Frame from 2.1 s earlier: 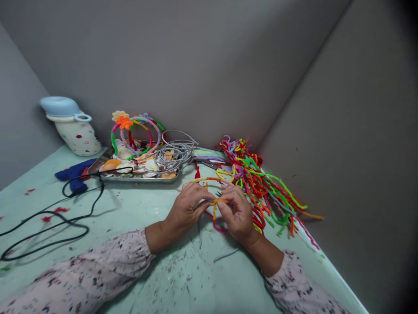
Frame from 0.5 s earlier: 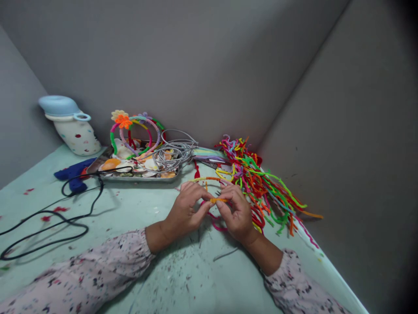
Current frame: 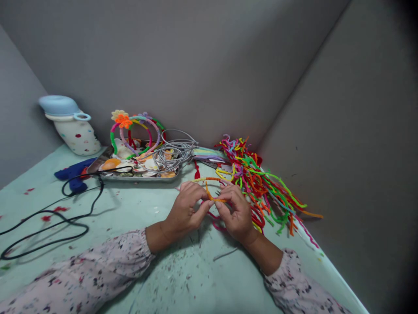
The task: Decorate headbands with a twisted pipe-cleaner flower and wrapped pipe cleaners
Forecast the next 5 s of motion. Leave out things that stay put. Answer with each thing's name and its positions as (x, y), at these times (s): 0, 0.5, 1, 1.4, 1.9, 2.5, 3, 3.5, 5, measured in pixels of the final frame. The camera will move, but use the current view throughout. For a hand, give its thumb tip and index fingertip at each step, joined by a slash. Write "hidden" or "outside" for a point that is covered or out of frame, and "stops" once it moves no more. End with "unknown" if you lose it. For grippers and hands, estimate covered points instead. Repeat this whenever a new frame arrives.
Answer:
left hand: (213, 202)/(210, 205) (212, 201)/(209, 204) (212, 199)/(209, 205) (210, 197)/(208, 202) (209, 195)/(207, 203) (211, 200)/(216, 197) (210, 199)/(218, 198) (210, 199)/(218, 198) (212, 199)/(213, 200)

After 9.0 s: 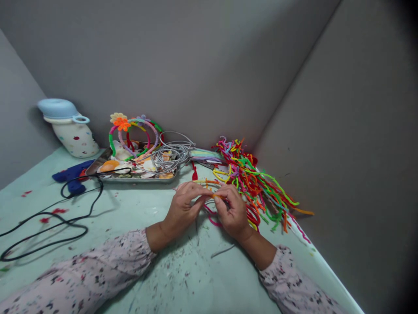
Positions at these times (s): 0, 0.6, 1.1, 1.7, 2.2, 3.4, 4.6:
left hand: (209, 197)/(213, 195) (209, 196)/(209, 197) (209, 197)/(208, 201) (209, 199)/(209, 204) (210, 200)/(208, 200) (209, 197)/(209, 204) (206, 197)/(213, 193)

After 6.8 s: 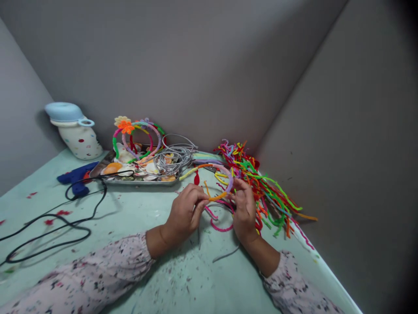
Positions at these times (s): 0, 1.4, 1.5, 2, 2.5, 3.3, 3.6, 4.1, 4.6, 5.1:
headband wrapped in orange, lilac and yellow pipe cleaners: (218, 167) (219, 160) (218, 162) (218, 163) (228, 148) (211, 164) (209, 171) (208, 178) stops
bundle of multicolored pipe cleaners: (251, 181) (251, 181) (251, 181) (251, 181) (251, 181) (251, 181) (251, 181) (251, 181) (251, 181) (243, 175)
left hand: (206, 202)/(209, 202) (189, 181)/(189, 175) (191, 181)/(194, 179) (194, 183)/(197, 182) (196, 187)/(194, 180) (211, 203)/(212, 202) (208, 200)/(208, 203) (209, 203)/(208, 206) stops
right hand: (238, 192)/(234, 181) (234, 182)/(235, 192) (234, 184)/(236, 194) (233, 183)/(233, 192) (238, 175)/(234, 179) (219, 187)/(216, 192) (226, 186)/(223, 191) (240, 186)/(242, 188) (247, 178)/(247, 176) (226, 177)/(234, 176)

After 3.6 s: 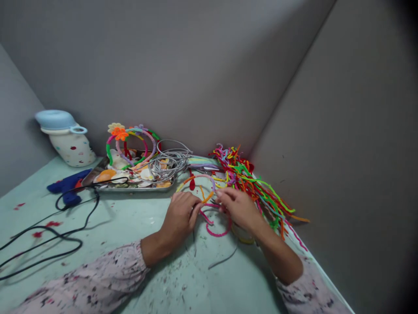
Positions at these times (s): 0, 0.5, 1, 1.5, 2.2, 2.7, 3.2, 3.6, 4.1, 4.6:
bundle of multicolored pipe cleaners: (246, 181) (246, 181) (246, 181) (237, 179) (231, 175) (223, 182) (224, 183) (226, 184) (245, 175) (268, 172)
lime green pipe cleaner: hidden hidden hidden hidden hidden (224, 203) (221, 206) (219, 201) (229, 197) (222, 184)
left hand: (203, 206)/(202, 209) (204, 209)/(203, 212) (202, 211)/(204, 213) (202, 211)/(203, 213) (202, 200)/(203, 198) (222, 220)/(216, 219) (227, 231)/(224, 243) (219, 226)/(224, 230) (218, 231)/(225, 237) (196, 201)/(199, 204)
right hand: (220, 192)/(217, 196) (234, 190)/(236, 192) (241, 182)/(241, 180) (221, 182)/(229, 180) (228, 173)/(227, 175) (225, 184)/(219, 177) unknown

